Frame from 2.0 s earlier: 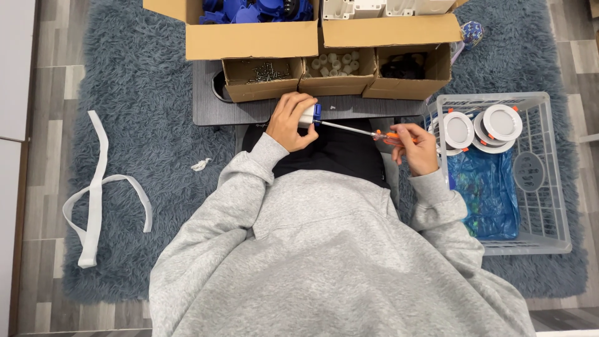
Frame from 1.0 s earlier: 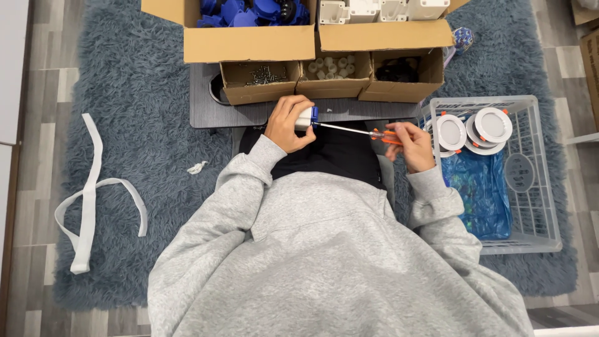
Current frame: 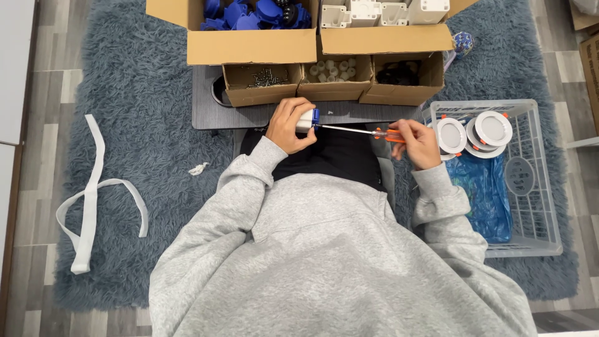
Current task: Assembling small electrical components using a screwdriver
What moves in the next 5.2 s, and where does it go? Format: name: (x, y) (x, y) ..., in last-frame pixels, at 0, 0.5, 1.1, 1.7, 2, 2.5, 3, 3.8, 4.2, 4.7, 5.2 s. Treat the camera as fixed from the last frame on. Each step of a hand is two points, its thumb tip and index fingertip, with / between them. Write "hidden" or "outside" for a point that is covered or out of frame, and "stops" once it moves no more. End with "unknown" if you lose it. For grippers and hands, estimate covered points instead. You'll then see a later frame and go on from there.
orange-handled screwdriver: (369, 132) (370, 130) (370, 130) (370, 127) (375, 124) (377, 119) (379, 115) (389, 116) (385, 114) (381, 112) (375, 109)
white plastic socket housing: (305, 120) (305, 120) (304, 119) (304, 114) (303, 113) (302, 106) (304, 114) (310, 113) (314, 113) (312, 111) (310, 107)
blue socket cover with black terminal block: (316, 118) (316, 118) (316, 117) (314, 113) (313, 110) (315, 105) (319, 111) (323, 111) (326, 110) (325, 107) (322, 105)
left hand: (312, 127)/(314, 106) (312, 127)/(313, 105) (313, 126)/(314, 104) (313, 122)/(313, 100) (314, 120)/(313, 96) (315, 114)/(318, 108) (305, 93)/(306, 91) (327, 124)/(315, 93) (316, 125)/(323, 97) (319, 121)/(323, 105) (324, 110)/(319, 105)
right hand: (403, 123)/(394, 124) (398, 126)/(393, 120) (402, 122)/(393, 121) (400, 122)/(393, 121) (400, 123)/(397, 117) (402, 122)/(398, 115) (408, 121)/(405, 113) (418, 130)/(420, 119) (422, 118)/(419, 112) (416, 112)/(412, 107) (411, 109)/(408, 105)

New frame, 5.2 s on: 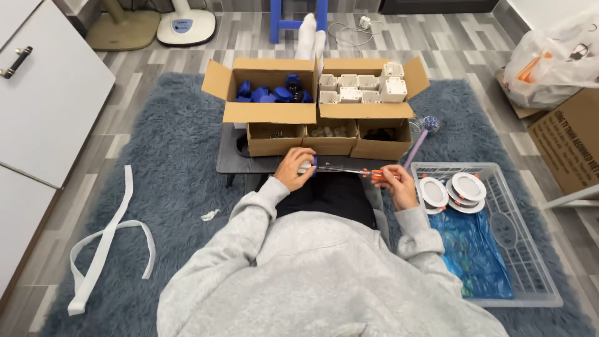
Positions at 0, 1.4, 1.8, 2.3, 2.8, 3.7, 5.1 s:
right hand: (386, 170)/(384, 167) (376, 180)/(378, 171) (378, 176)/(377, 171) (377, 179)/(373, 177) (380, 165)/(374, 174) (379, 173)/(377, 174) (382, 168)/(376, 171)

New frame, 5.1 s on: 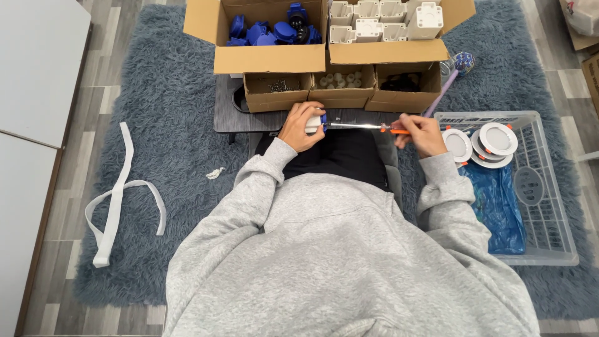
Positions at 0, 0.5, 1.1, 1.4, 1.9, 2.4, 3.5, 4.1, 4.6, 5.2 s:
orange-handled screwdriver: (374, 126) (374, 125) (377, 126) (376, 127) (379, 125) (383, 117) (373, 125) (370, 127) stops
left hand: (323, 127)/(324, 113) (323, 126)/(324, 112) (323, 127)/(324, 113) (324, 126)/(325, 113) (324, 117)/(327, 114) (288, 84)/(288, 82) (322, 132)/(319, 120) (319, 124)/(319, 120) stops
right hand: (404, 116)/(396, 120) (397, 128)/(396, 118) (396, 133)/(399, 124) (406, 120)/(399, 121) (412, 122)/(404, 118) (417, 121)/(408, 115) (411, 120)/(405, 117) (406, 120)/(394, 120) (390, 133)/(391, 122) (394, 126)/(387, 124)

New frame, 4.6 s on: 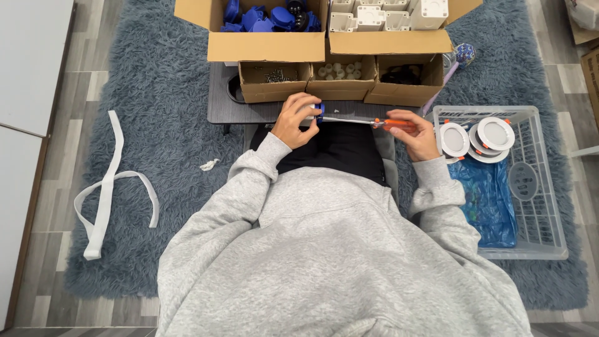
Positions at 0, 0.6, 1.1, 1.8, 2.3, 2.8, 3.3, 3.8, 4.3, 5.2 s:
left hand: (317, 118)/(321, 113) (316, 119)/(320, 114) (320, 117)/(321, 113) (292, 77)/(287, 76) (318, 123)/(316, 94) (318, 127)/(320, 113) (320, 120)/(320, 117) (319, 121)/(320, 115) stops
right hand: (391, 128)/(393, 115) (396, 120)/(388, 117) (402, 124)/(398, 119) (411, 122)/(406, 115) (408, 122)/(403, 114) (407, 124)/(402, 119) (399, 129)/(397, 123) (393, 129)/(391, 124) stops

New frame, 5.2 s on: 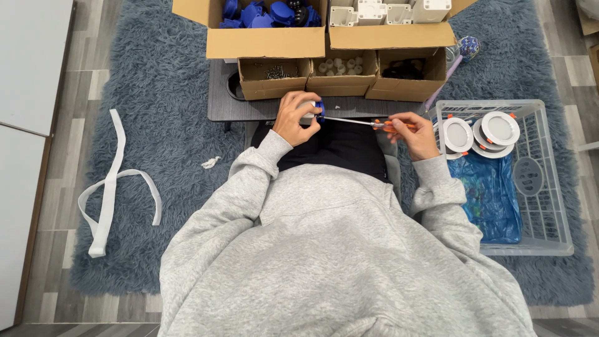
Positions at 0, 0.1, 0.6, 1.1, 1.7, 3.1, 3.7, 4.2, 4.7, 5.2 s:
orange-handled screwdriver: (371, 124) (371, 123) (375, 124) (377, 123) (336, 154) (336, 165) (335, 165) (335, 165) (330, 166) (348, 152)
blue socket cover with black terminal block: (320, 111) (320, 112) (320, 109) (321, 106) (321, 105) (305, 101) (327, 136) (296, 122) (286, 115) (281, 118)
left hand: (316, 118)/(320, 112) (316, 119)/(320, 112) (320, 117)/(320, 111) (318, 109)/(321, 106) (301, 92)/(299, 88) (308, 118)/(311, 96) (339, 150)/(328, 130) (306, 136)/(290, 115) (275, 110)/(288, 101) (264, 108)/(281, 103)
right hand: (395, 119)/(392, 115) (394, 122)/(393, 115) (401, 124)/(397, 119) (405, 124)/(399, 119) (356, 155)/(352, 147) (344, 168)/(338, 157) (342, 124)/(336, 121) (429, 72)/(426, 64) (350, 169)/(349, 159) (363, 166)/(362, 155)

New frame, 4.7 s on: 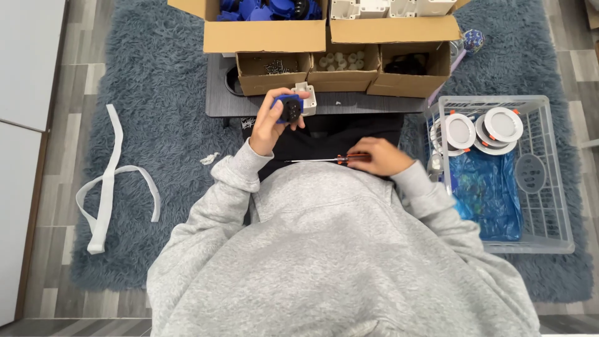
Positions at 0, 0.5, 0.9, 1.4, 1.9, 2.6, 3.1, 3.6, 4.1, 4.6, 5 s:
orange-handled screwdriver: (333, 160) (352, 146) (349, 137) (348, 139) (343, 144) (341, 146) (343, 146) (338, 148) stops
blue socket cover with black terminal block: (288, 108) (283, 110) (288, 116) (286, 119) (286, 122) (284, 122) (286, 120) (283, 120) stops
left hand: (276, 102)/(290, 92) (265, 99)/(283, 94) (291, 111)/(292, 103) (297, 114)/(293, 109) (297, 112)/(298, 116) (296, 110)/(295, 113) (301, 111)/(297, 116) (297, 108)/(294, 116) (297, 107)/(293, 113) (298, 106)/(292, 111) (297, 107)/(290, 117)
right hand: (353, 162)/(352, 152) (367, 160)/(366, 148) (363, 150)/(364, 140) (362, 150)/(363, 141) (355, 159)/(354, 146) (352, 159)/(350, 149) (354, 159)/(351, 148) (349, 160)/(345, 151) (350, 160)/(343, 151) (350, 161)/(345, 151) (347, 165)/(345, 152)

